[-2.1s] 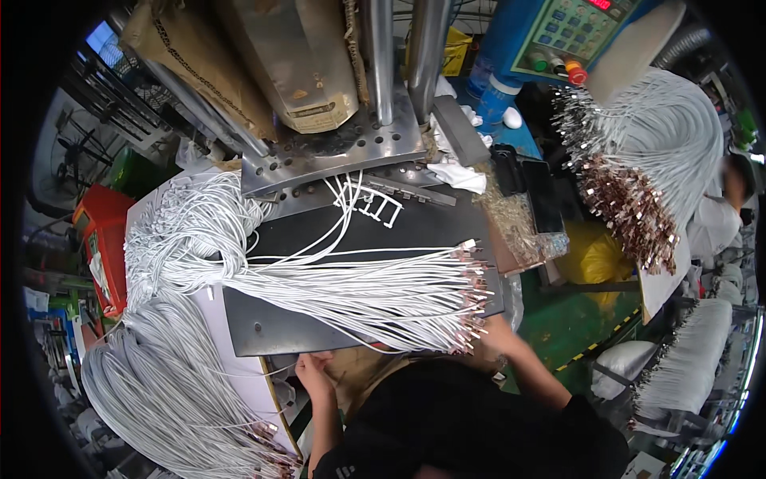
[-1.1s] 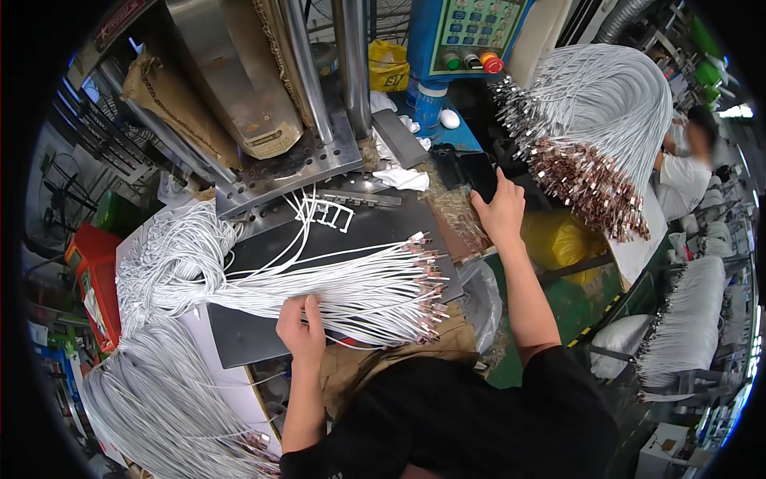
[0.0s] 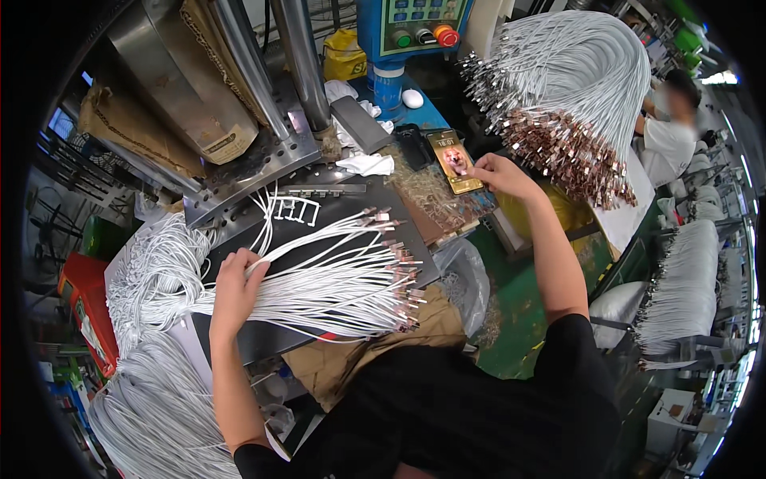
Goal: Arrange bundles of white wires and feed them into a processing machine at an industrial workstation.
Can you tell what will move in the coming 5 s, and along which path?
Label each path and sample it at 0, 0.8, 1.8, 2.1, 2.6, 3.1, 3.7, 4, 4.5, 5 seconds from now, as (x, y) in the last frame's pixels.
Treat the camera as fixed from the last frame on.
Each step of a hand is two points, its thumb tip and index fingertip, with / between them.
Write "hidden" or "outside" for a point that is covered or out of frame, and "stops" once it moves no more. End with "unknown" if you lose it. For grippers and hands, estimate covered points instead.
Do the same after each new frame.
bunch of four white cables: (299, 241) (324, 250) (304, 245) (329, 255) (296, 241) (297, 239) (318, 264) (317, 262) (319, 265) (294, 260)
left hand: (270, 271)/(259, 270) (326, 261)/(317, 255) (257, 255)/(253, 266) (325, 246)/(312, 253) (257, 259)/(253, 268) (265, 251)/(261, 255) (311, 262)/(306, 279) (302, 260)/(297, 277) (325, 274)/(338, 288) (283, 217)/(298, 214)
right hand: (467, 173)/(477, 173) (467, 158)/(482, 151) (485, 261)/(482, 266) (336, 271)/(325, 228) (339, 228)/(330, 217) (341, 241)/(338, 233) (330, 265)/(318, 254) (347, 242)/(338, 230) (327, 197)/(328, 188) (320, 230)/(316, 217)

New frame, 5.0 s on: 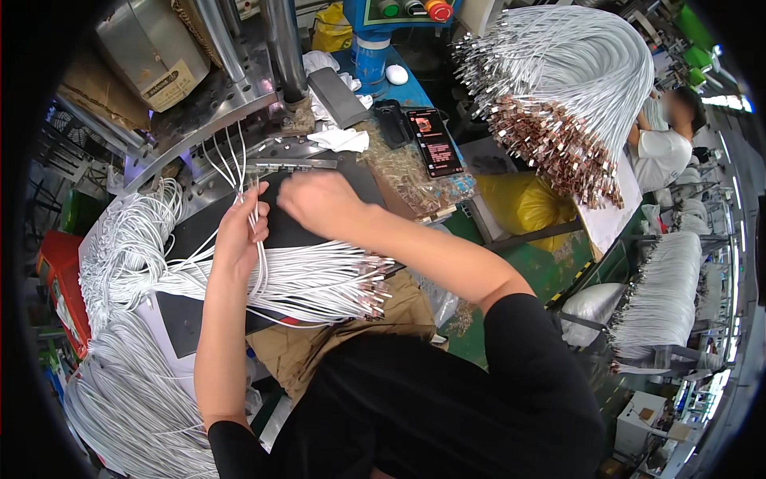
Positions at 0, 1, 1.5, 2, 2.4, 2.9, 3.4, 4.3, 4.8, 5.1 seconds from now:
metal fixture bar: (293, 164) (288, 172) (287, 180) (287, 180) (285, 185) (278, 187) (281, 179) (290, 182) (290, 183) (298, 175)
bunch of four white cables: (259, 237) (277, 235) (282, 235) (282, 237) (281, 238) (283, 241) (290, 236) stops
left hand: (250, 191)/(266, 188) (286, 203)/(291, 207) (297, 203)/(300, 211) (298, 208)/(300, 214) (293, 207)/(297, 217) (297, 207)/(303, 215) (306, 209)/(308, 216) (295, 204)/(301, 209) (296, 208)/(305, 216) (272, 194)/(285, 200)
right hand: (287, 206)/(284, 193) (300, 186)/(293, 175) (298, 185)/(294, 181) (298, 190)/(294, 181) (301, 185)/(292, 183) (307, 179)/(297, 182) (316, 173)/(300, 179) (298, 192)/(296, 185) (303, 198)/(301, 186) (305, 196)/(311, 184)

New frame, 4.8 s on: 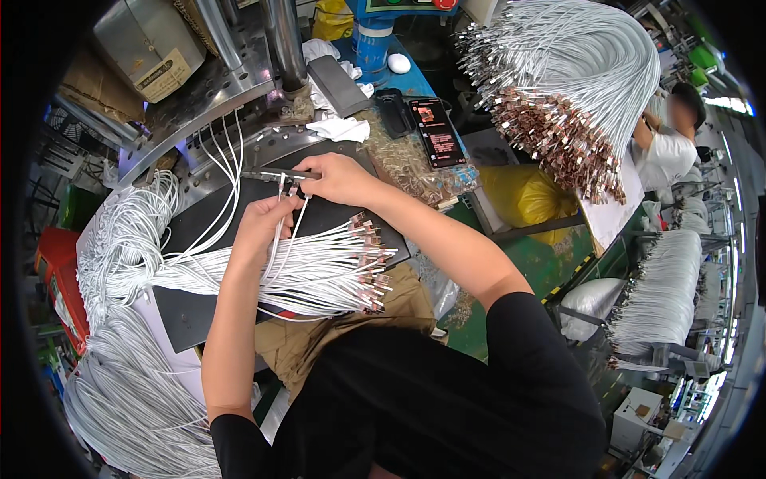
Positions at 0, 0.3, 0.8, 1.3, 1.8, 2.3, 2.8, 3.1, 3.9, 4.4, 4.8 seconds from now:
left hand: (294, 199)/(303, 207) (270, 185)/(283, 191) (295, 196)/(301, 203) (285, 198)/(293, 205) (275, 202)/(278, 211) (276, 203)/(272, 215) (277, 204)/(272, 216) (280, 204)/(276, 215) (273, 201)/(279, 217) (274, 198)/(281, 215) (276, 197)/(285, 213)
right hand: (301, 189)/(299, 176) (303, 187)/(310, 174) (314, 192)/(314, 178) (306, 200)/(307, 182) stops

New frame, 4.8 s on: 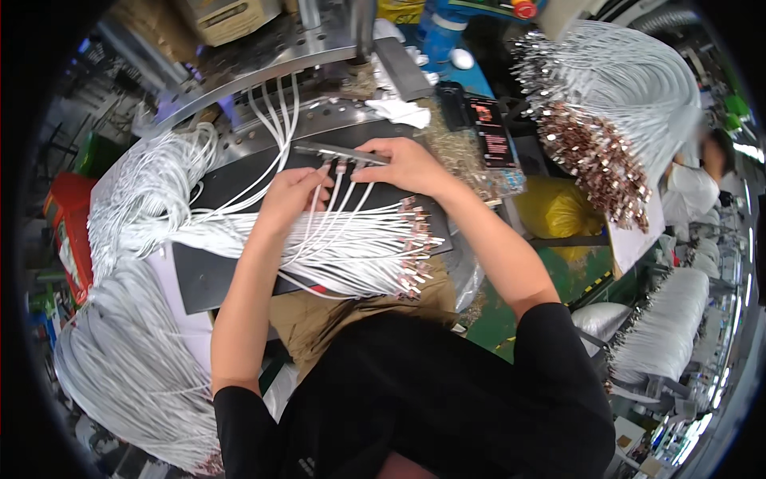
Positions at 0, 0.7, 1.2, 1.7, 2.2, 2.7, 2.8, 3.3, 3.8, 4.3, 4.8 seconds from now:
metal fixture bar: (341, 152) (343, 151) (343, 157) (330, 170) (330, 170) (330, 170) (330, 170) (278, 96) hidden hidden hidden
metal fixture bar: hidden hidden hidden hidden hidden (304, 129) (305, 133) (325, 131) stops
bunch of four white cables: (284, 138) (284, 138) (284, 138) (280, 140) (260, 110) hidden hidden hidden hidden hidden hidden
bunch of four white cables: (332, 202) (331, 203) (331, 206) (334, 218) (334, 218) (334, 218) (334, 214) (288, 159) (275, 156) (284, 148) (276, 144)
left hand: (323, 169)/(328, 187) (326, 173)/(333, 188) (327, 174)/(331, 187) (258, 105)/(276, 113) (253, 127)/(270, 134) (308, 235)/(309, 222) (342, 243)/(343, 231) (316, 196)/(304, 202) (278, 98)/(275, 86) (268, 95)/(262, 71) (274, 319)/(291, 333)
right hand: (357, 177)/(356, 162) (362, 176)/(360, 159) (364, 182)/(363, 163) (317, 80)/(320, 67) (299, 39)/(313, 29) (343, 123)/(344, 100) (358, 143)/(353, 124) (321, 85)/(322, 77) (298, 54)/(294, 54) (283, 92)/(292, 71) (512, 173)/(499, 181)

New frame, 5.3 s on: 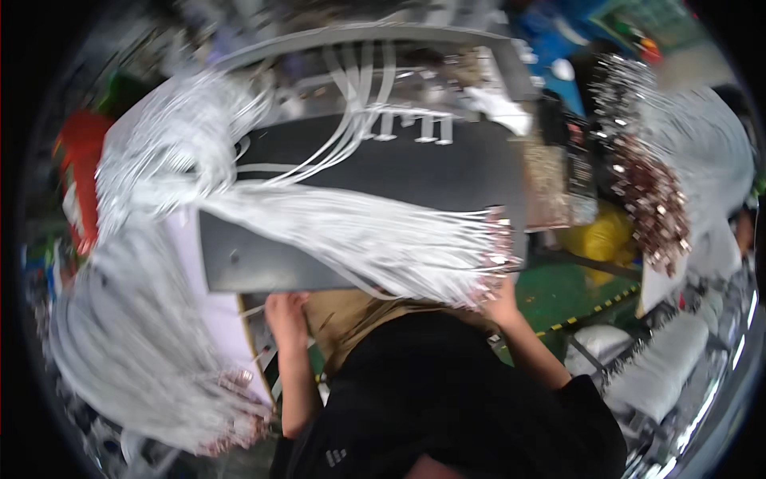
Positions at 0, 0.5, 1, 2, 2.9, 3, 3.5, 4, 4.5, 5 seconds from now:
bunch of four white cables: hidden hidden hidden (363, 138) (368, 159) (362, 149) (374, 140) (430, 195) (398, 195) (377, 183)
left hand: (282, 285)/(290, 289) (275, 286)/(282, 288) (368, 294)/(347, 262) (285, 161)/(276, 164) (293, 173)/(297, 174) (284, 160)/(287, 161) (284, 153)/(281, 168) (397, 201)/(385, 231) (416, 189)/(421, 198) (392, 130)/(402, 129)
right hand: (471, 290)/(482, 261) (459, 278)/(467, 253) (533, 212)/(513, 221) (529, 245)/(530, 240) (440, 177)/(430, 149) (425, 179)/(416, 153) (432, 172)/(431, 141) (461, 178)/(468, 161) (432, 157)/(420, 151) (432, 123)/(429, 98)

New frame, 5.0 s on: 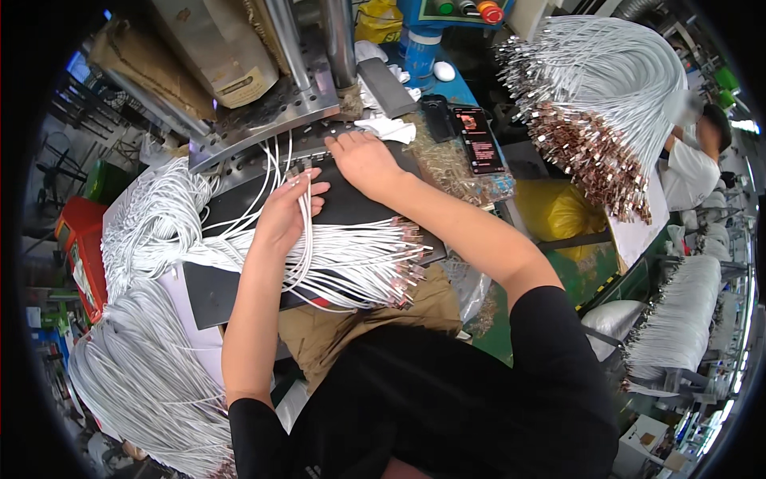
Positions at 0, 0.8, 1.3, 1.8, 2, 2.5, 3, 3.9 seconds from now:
metal fixture bar: (314, 157) (330, 161) (322, 168) (326, 167) (331, 154) (327, 166) (331, 167) (343, 163)
bunch of four white cables: (306, 219) (325, 222) (322, 226) (320, 222) (324, 222) (324, 218) stops
left hand: (305, 175)/(317, 172) (343, 193)/(345, 200) (343, 200)/(339, 204) (334, 193)/(337, 197) (331, 200)/(336, 207) (336, 191)/(337, 200) (335, 186)/(340, 193) (316, 186)/(322, 194)
right hand: (341, 161)/(333, 141) (354, 160)/(341, 164) (347, 166)/(338, 168) (342, 176)/(337, 167) (352, 167)/(348, 159) (353, 178)/(347, 171) (348, 182)/(348, 170) (348, 184)/(353, 169)

